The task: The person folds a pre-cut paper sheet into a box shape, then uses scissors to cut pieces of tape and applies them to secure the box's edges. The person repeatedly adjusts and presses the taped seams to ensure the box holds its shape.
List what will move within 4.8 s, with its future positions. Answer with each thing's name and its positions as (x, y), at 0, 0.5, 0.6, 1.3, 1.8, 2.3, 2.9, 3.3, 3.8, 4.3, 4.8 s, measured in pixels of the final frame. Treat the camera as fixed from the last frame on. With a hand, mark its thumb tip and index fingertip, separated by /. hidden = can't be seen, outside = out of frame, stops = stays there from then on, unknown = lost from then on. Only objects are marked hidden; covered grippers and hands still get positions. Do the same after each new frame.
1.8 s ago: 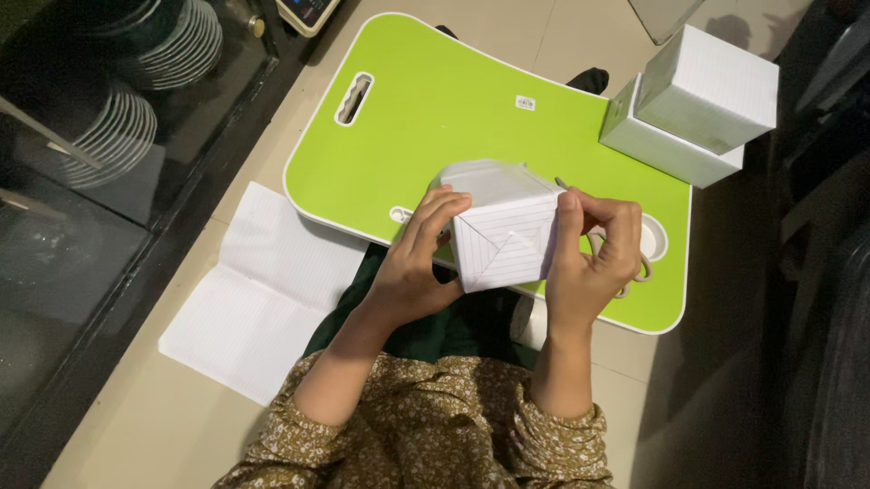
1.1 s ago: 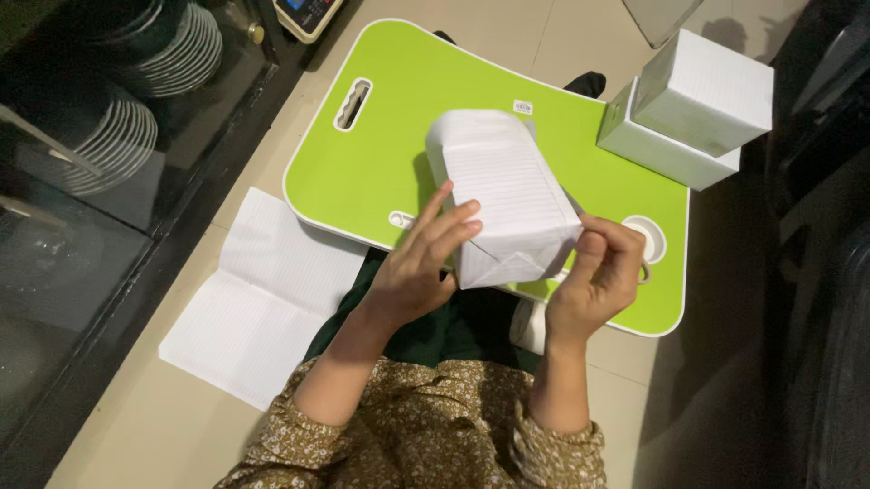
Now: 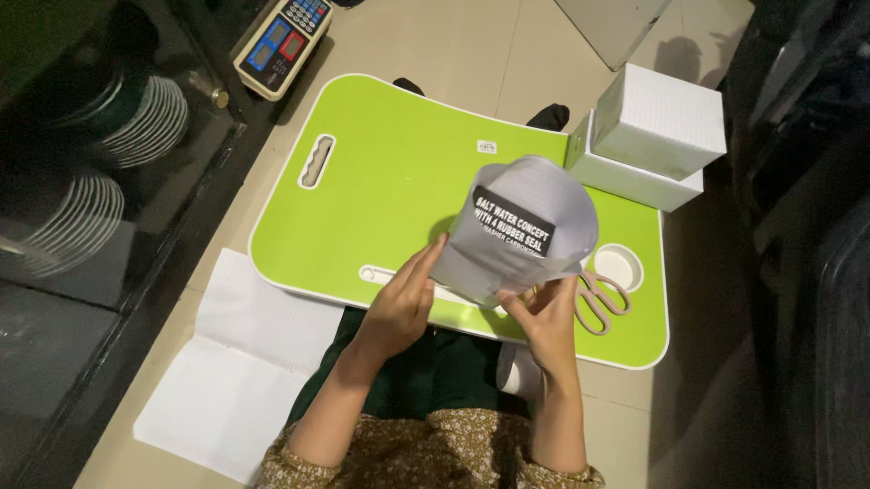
box half wrapped in lined paper: (517, 234) (509, 219) (507, 216) (504, 202) (500, 206) (495, 208) (495, 216) (498, 219) (496, 216) (491, 217) (485, 210)
left hand: (426, 280)/(436, 243) (482, 281)/(443, 206) (480, 275)/(448, 204) (490, 264)/(442, 178) (481, 252)/(452, 191) (472, 237)/(449, 190) (474, 239)/(450, 188) (468, 232)/(447, 193) (453, 215)/(446, 187) (447, 208)/(441, 173) (424, 217)/(419, 177)
right hand: (502, 297)/(548, 243) (484, 285)/(510, 259) (484, 282)/(511, 255) (507, 255)/(530, 227) (505, 248)/(523, 225) (508, 236)/(522, 225) (530, 228)/(527, 215) (525, 225)/(523, 215) (528, 232)/(515, 228) (535, 224)/(517, 248) (528, 230)/(526, 210)

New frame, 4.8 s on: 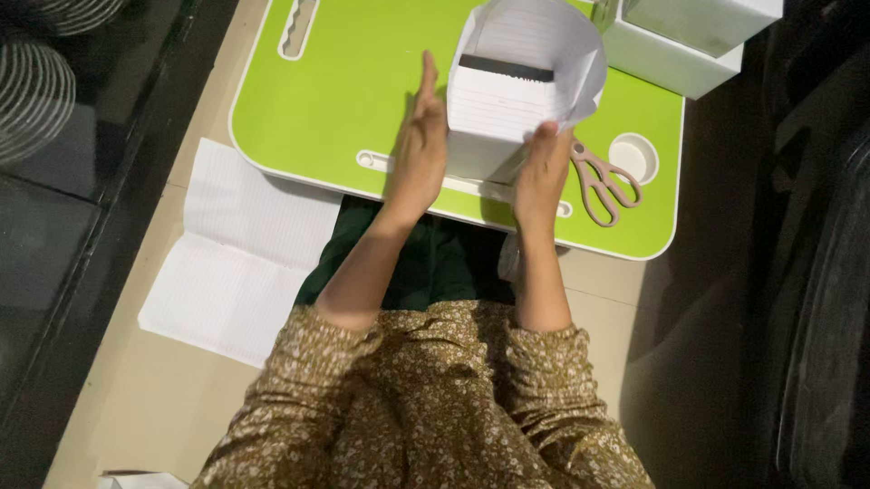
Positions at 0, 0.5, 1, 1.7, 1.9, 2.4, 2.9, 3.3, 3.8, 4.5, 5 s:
box half wrapped in lined paper: (514, 92) (486, 128) stops
roll of clear tape: (508, 258) (508, 258) (508, 265) (505, 272) (506, 270) (505, 283) (508, 292) (505, 295) (505, 294) (511, 297) (513, 297)
pink-handled scissors: (598, 177) (598, 177) (598, 177) (598, 177) (598, 177) (598, 177) (577, 177) (567, 198) (603, 275) (643, 321) (624, 317)
left hand: (432, 104)/(424, 53) (439, 291)/(470, 266) (504, 294)/(492, 267) (507, 295)/(490, 292) (504, 293)/(488, 290) (501, 299)/(474, 243) (505, 298)/(499, 262) stops
right hand: (558, 125)/(554, 101) (636, 226)/(617, 205) (548, 257)/(533, 240) (523, 247)/(516, 228) (527, 241)/(517, 225) (571, 228)/(560, 214) (574, 215)/(601, 192) (582, 232)/(605, 218) (621, 323)/(616, 286) (681, 361)/(639, 340) (652, 355)/(630, 343)

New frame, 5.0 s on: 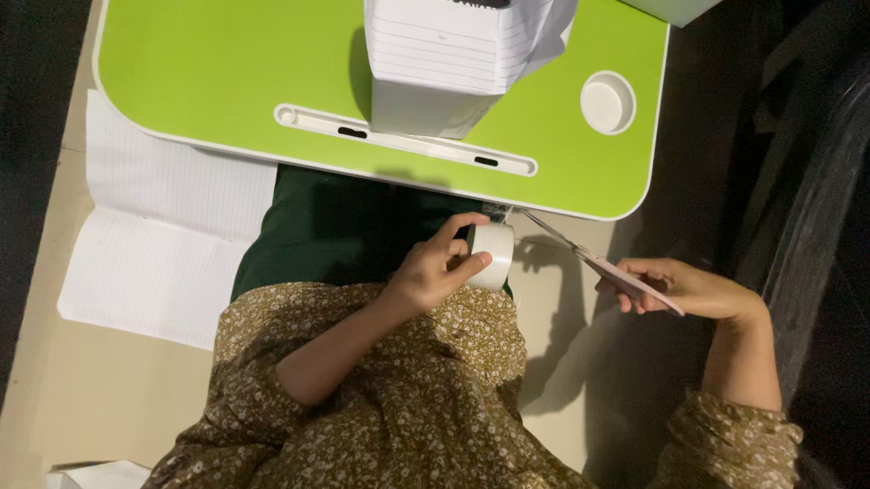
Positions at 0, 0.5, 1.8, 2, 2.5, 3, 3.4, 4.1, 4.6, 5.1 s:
roll of clear tape: (489, 255) (489, 255) (486, 262) (478, 273) (463, 277) (453, 242) (453, 236) (454, 233) (453, 231) (443, 238)
pink-handled scissors: (606, 268) (595, 256) (576, 238) (564, 246) (612, 237) (577, 153) (569, 147) stops
left hand: (487, 258)/(482, 218) (486, 258)/(479, 218) (481, 262)/(478, 225) (477, 271)/(474, 236) (466, 282)/(464, 241) (456, 236)/(447, 204) (452, 228)/(443, 199) (460, 239)/(441, 200) (460, 237)/(438, 199) (451, 233)/(435, 205)
right hand: (634, 304)/(611, 292) (622, 289)/(598, 278) (610, 262)/(587, 258) (601, 267)/(580, 263) (643, 275)/(631, 250) (594, 194)/(624, 177) (569, 182)/(570, 174) (485, 197)/(448, 180) (485, 209)/(441, 177) (489, 205)/(443, 172)

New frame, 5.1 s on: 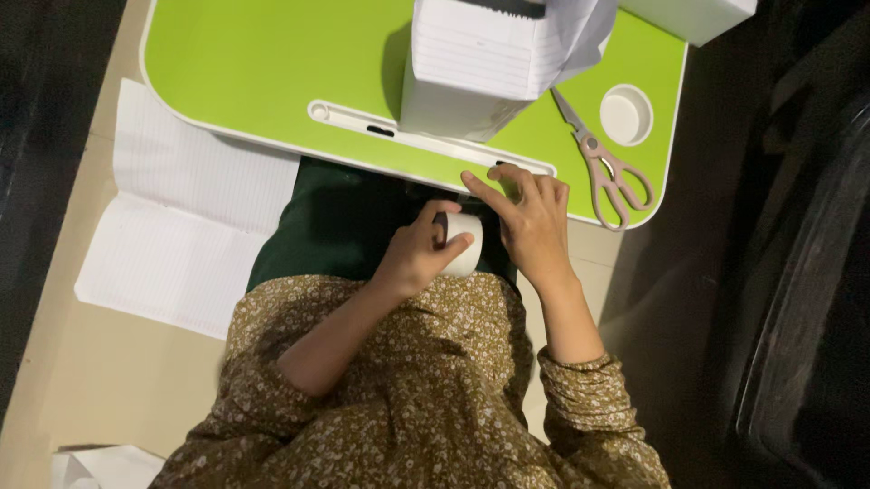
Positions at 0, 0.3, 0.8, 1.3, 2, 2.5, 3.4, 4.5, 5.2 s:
roll of clear tape: (459, 243) (460, 252) (462, 258) (462, 259) (459, 256) (461, 258) (461, 260) (459, 297) (454, 287)
pink-handled scissors: (601, 162) (601, 162) (597, 162) (594, 221) (585, 270) (565, 256) (548, 239) (538, 254) (605, 159)
left hand: (468, 239)/(452, 210) (470, 246)/(463, 218) (472, 249)/(470, 225) (468, 251)/(466, 227) (468, 246)/(467, 224) (469, 247)/(467, 227) (469, 250)/(468, 227) (475, 288)/(476, 272) (471, 277)/(470, 260)
right hand: (508, 213)/(466, 178) (536, 189)/(539, 159) (599, 206)/(626, 186) (605, 255)/(614, 235) (599, 316)/(590, 293) (592, 285)/(581, 274) (573, 267)/(568, 255) (564, 284)/(566, 277) (614, 206)/(643, 184)

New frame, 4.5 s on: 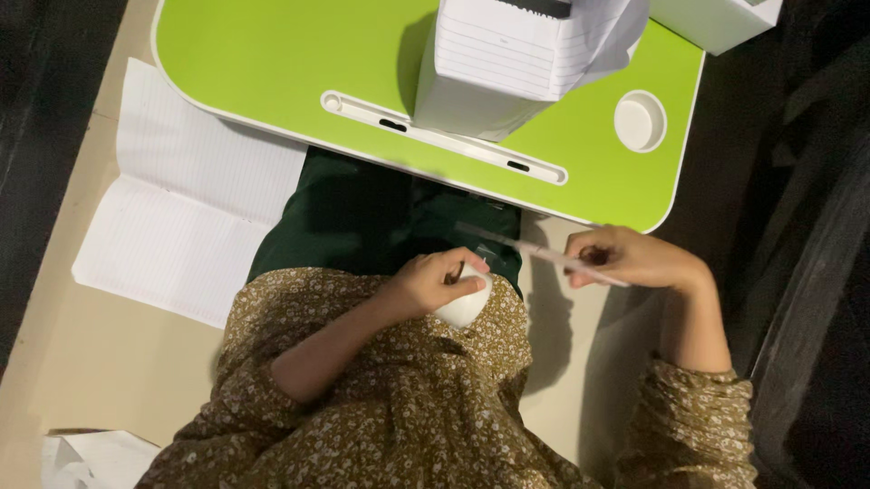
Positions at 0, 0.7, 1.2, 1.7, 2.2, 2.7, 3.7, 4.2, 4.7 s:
roll of clear tape: (464, 295) (459, 285) (441, 244) (437, 224) stops
pink-handled scissors: (548, 255) (620, 162) (599, 161) (599, 161) (599, 161) (599, 161) (597, 163) (575, 216) (544, 254)
left hand: (480, 286)/(482, 270) (477, 275)/(476, 258) (455, 230)/(454, 213) (450, 208)/(448, 193) (448, 205)/(451, 193) (448, 211)/(445, 199) (446, 211)/(428, 173) (444, 208)/(430, 180) (446, 206)/(433, 186)
right hand: (570, 286)/(572, 279) (624, 209)/(654, 189) (609, 198)/(630, 182) (527, 220)/(510, 192) (502, 214)/(470, 181) (470, 185)/(437, 165) (602, 201)/(625, 187) (574, 253)/(600, 227) (566, 286)/(568, 268)

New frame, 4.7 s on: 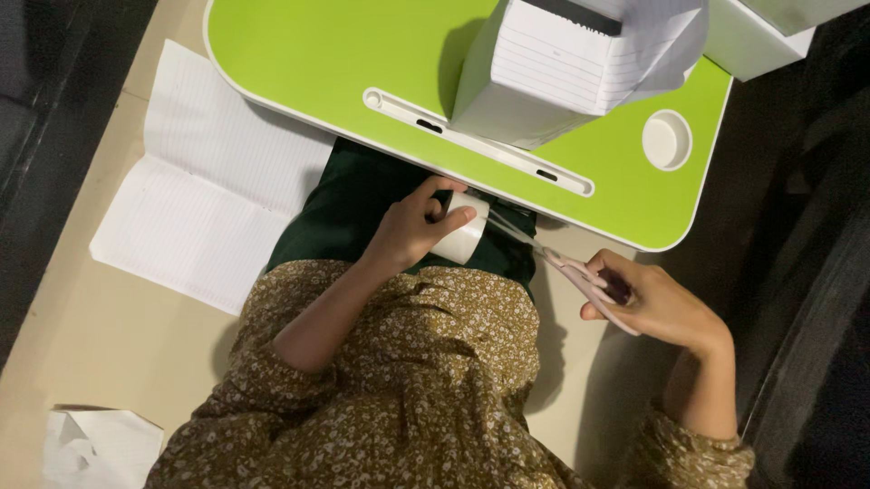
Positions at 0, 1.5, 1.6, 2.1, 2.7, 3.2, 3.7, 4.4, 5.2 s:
roll of clear tape: (459, 227) (462, 226) (462, 226) (459, 227) (441, 257) (461, 260) (497, 270) (580, 268) (583, 261)
pink-handled scissors: (565, 269) (548, 231) (548, 231) (548, 232) (556, 246) (670, 189) stops
left hand: (471, 214)/(457, 192) (471, 216)/(443, 216) (471, 214)/(441, 209) (467, 213)/(453, 192) (460, 242)/(444, 228) (472, 254)/(462, 227) (503, 275)/(499, 238) (575, 290)/(556, 242) (593, 273)/(571, 271)
right hand: (584, 303)/(586, 285) (563, 267)/(572, 249) (565, 259)/(570, 246) (565, 254)/(562, 246) (585, 289)/(594, 250) (669, 229)/(700, 219) (603, 247)/(615, 233) (609, 258)/(614, 253) (621, 236)/(632, 240)

